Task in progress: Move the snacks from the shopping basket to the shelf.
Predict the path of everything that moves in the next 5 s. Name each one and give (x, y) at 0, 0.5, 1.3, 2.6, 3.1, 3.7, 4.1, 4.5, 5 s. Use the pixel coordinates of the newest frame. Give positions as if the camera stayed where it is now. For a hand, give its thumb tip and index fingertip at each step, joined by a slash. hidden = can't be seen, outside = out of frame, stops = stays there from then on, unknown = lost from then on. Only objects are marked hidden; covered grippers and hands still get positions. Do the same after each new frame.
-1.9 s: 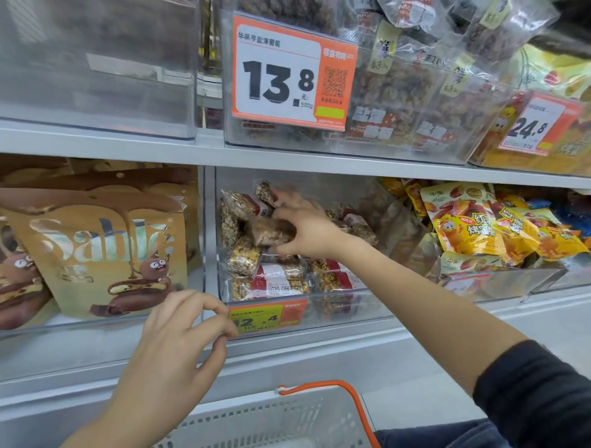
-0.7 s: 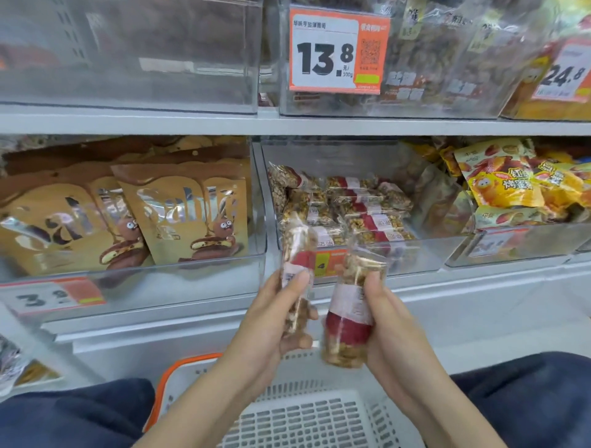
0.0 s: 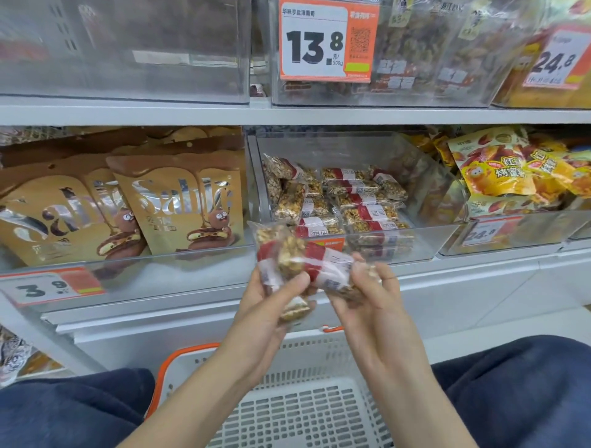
nut bar with red and white label: (323, 265) (309, 276) (322, 268) (420, 202) (413, 207) (406, 208) (408, 213) stops
nut bar with red and white label: (277, 272) (276, 270) (292, 266) (419, 212) (417, 219) hidden hidden hidden hidden
nut bar with red and white label: hidden hidden hidden (291, 203) (291, 203) (291, 203) (291, 203) (287, 203) (278, 177)
left hand: (310, 277)/(300, 252) (314, 286)/(301, 249) (320, 274)/(317, 256) (287, 259)/(299, 251) (286, 263)/(298, 254) (295, 272)/(306, 263) (288, 267)/(299, 258) (281, 265)/(292, 253) (282, 267)/(292, 255)
right hand: (348, 268)/(365, 260) (295, 322)/(320, 268) (317, 316)/(333, 274) (431, 223)/(416, 197) (449, 219)/(410, 200) (404, 224)/(414, 201) (406, 219)/(420, 213) (278, 226)/(276, 177) (271, 189)/(266, 163)

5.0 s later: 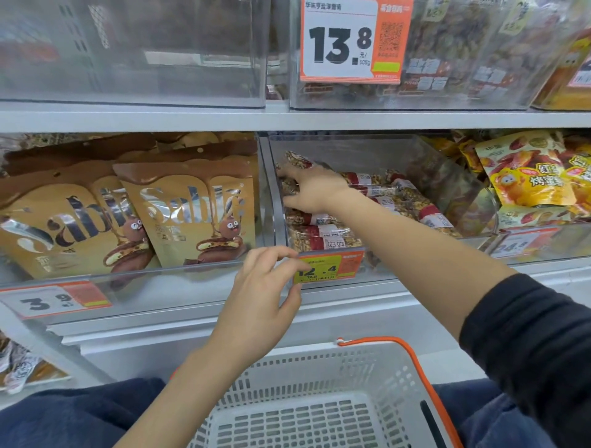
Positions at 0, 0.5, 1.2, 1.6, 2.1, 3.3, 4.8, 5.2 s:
nut bar with red and white label: (292, 185) (356, 174) (349, 188) (327, 202) (322, 193) (323, 189) (316, 195) (316, 195)
nut bar with red and white label: (299, 164) (327, 164) (327, 164) (327, 164) (321, 174) (306, 177) stops
left hand: (297, 283)/(307, 270) (297, 277)/(309, 266) (329, 199)/(329, 171) (304, 212)/(308, 183) (304, 201)/(293, 182) (314, 196)/(311, 162) (297, 191)/(295, 198) (304, 213)/(295, 223)
right hand: (284, 196)/(279, 168) (366, 158)/(363, 152) (355, 176)/(343, 181) (321, 186)/(317, 180) (337, 153)/(344, 171) (360, 162)/(364, 149) (312, 196)/(312, 167) (293, 189)/(295, 162)

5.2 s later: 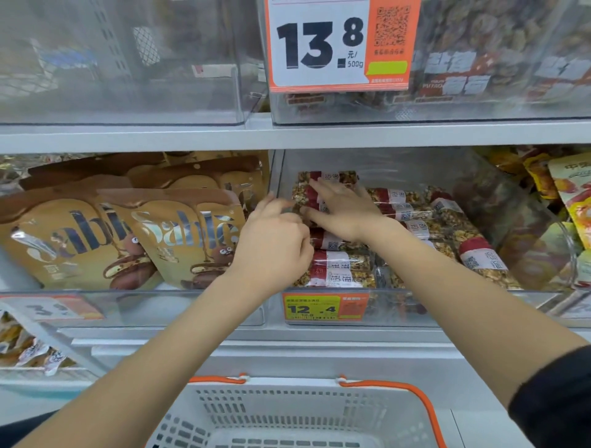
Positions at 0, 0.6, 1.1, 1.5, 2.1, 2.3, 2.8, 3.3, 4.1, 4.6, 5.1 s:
brown Sable cookie pouch: (180, 238) (180, 238) (180, 238) (180, 238) (180, 238) (180, 238) (180, 238) (180, 238) (171, 248) (187, 240) (163, 257)
brown Sable cookie pouch: (74, 238) (74, 238) (74, 238) (74, 238) (74, 238) (74, 238) (74, 238) (74, 238) (94, 231) (105, 225) (103, 222)
left hand: (304, 239)/(298, 249) (305, 245)/(300, 252) (305, 266)/(312, 272) (292, 257)/(322, 269) (271, 312)/(299, 278) (255, 322)/(284, 283) (252, 331)/(285, 284) (189, 311)/(217, 293) (35, 231)/outside (24, 235)/outside (41, 230)/outside
right hand: (303, 207)/(311, 176) (336, 265)/(323, 247) (342, 264)/(333, 244) (335, 252)/(327, 241) (309, 260)/(309, 236) (311, 249)/(306, 231) (384, 218)/(389, 195) (245, 197)/(242, 180) (143, 198)/(172, 183) (101, 188)/(124, 162) (60, 169)/(97, 177)

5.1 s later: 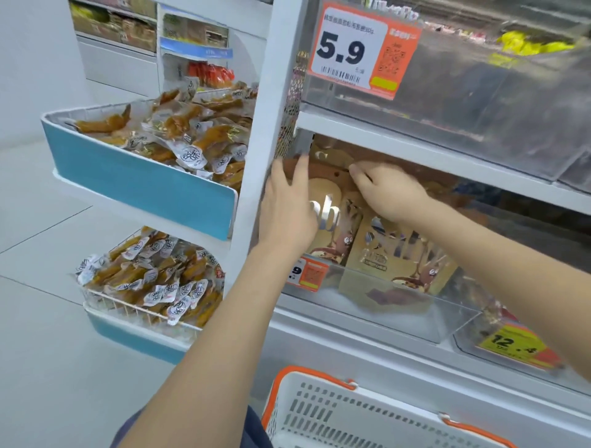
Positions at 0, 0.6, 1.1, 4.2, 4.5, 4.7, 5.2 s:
brown Sable cookie pouch: (402, 259) (399, 267) (415, 297) (415, 266) (418, 265) (418, 267) (413, 274)
brown Sable cookie pouch: (323, 211) (334, 237) (308, 236) (290, 225) (290, 223) (289, 224) (286, 225)
brown Sable cookie pouch: hidden hidden hidden (444, 221) (449, 223) (446, 232) (441, 248)
left hand: (306, 203)/(301, 151) (325, 209)/(333, 217) (414, 282)/(382, 267) (382, 243)/(381, 244) (382, 243)/(382, 242) (385, 244)/(382, 243) (377, 248)/(378, 246)
right hand: (349, 163)/(347, 176) (361, 203)/(381, 230) (398, 270)/(390, 270) unknown

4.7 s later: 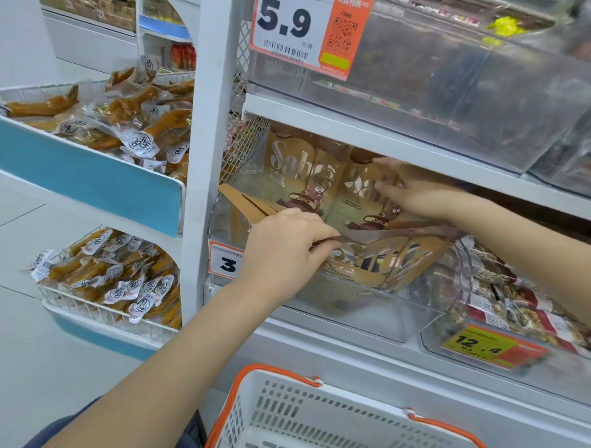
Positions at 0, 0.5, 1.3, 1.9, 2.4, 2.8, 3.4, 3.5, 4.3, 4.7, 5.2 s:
brown Sable cookie pouch: (379, 263) (380, 271) (395, 268) (394, 273) (395, 273) (396, 272) (390, 272) (388, 271) (381, 248) (377, 223) (401, 223)
brown Sable cookie pouch: (245, 217) (244, 219) (250, 214) (248, 216) (248, 216) (248, 217) (246, 216) (244, 215) (247, 221) (266, 231) (290, 233)
brown Sable cookie pouch: (401, 227) (404, 243) (382, 202) (378, 203) (377, 204) (381, 214) (381, 214) (381, 214) (381, 214) hidden hidden
brown Sable cookie pouch: hidden hidden hidden hidden hidden (335, 228) (302, 182) (303, 181) (333, 177) stops
left hand: (341, 239)/(340, 239) (333, 244)/(336, 242) (332, 233)/(327, 237) (335, 239)/(333, 241) (336, 236)/(333, 241) (339, 238)/(335, 243) (319, 241)/(328, 243) (315, 243)/(327, 243) (308, 239)/(322, 232) (307, 223)/(310, 222) (287, 207)/(289, 201)
right hand: (372, 180)/(373, 170) (419, 233)/(414, 226) (403, 184)/(402, 185) (401, 180)/(389, 167) (401, 181)/(408, 174) (339, 241)/(317, 215) (332, 150)/(340, 165) (331, 155)/(337, 167) (398, 209)/(399, 204) (397, 188)/(397, 189) (356, 228)/(339, 212)

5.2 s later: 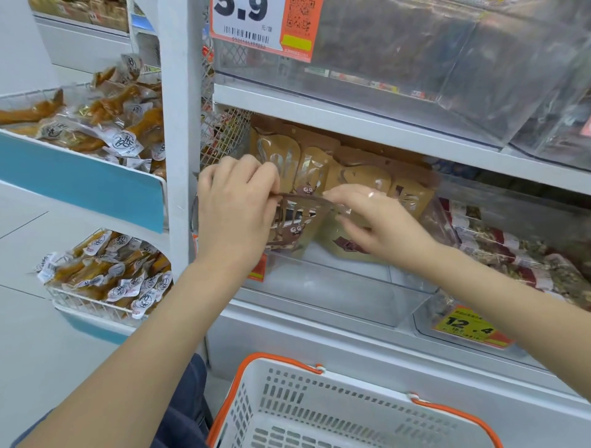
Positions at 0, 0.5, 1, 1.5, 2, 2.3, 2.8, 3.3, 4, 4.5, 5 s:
brown Sable cookie pouch: (379, 196) (379, 196) (379, 196) (379, 196) (379, 196) (379, 196) (382, 209) (376, 207) (374, 209) (377, 209) (387, 207)
brown Sable cookie pouch: (272, 224) (259, 214) (279, 225) (281, 222) (285, 206) (279, 194) (282, 194) (279, 193) (275, 199) (273, 197) (282, 200)
brown Sable cookie pouch: (323, 205) (301, 201) (296, 174) (306, 160) (306, 160) hidden hidden hidden hidden hidden hidden
left hand: (268, 198)/(267, 191) (253, 172)/(250, 179) (276, 194)/(270, 198) (275, 193)/(272, 195) (277, 171)/(279, 164) (263, 201)/(259, 149) (272, 218)/(258, 172) (322, 233)/(326, 198) (330, 234)/(333, 208) (318, 231)/(320, 209) (270, 199)/(257, 141)
right hand: (340, 215)/(322, 199) (312, 195)/(333, 202) (326, 171)/(332, 164) (323, 187)/(325, 185) (319, 201)/(322, 213) (320, 192)/(327, 208) (408, 208)/(448, 185) (419, 193)/(419, 177) (424, 185)/(427, 173) (429, 198)/(435, 172) (316, 173)/(314, 196)

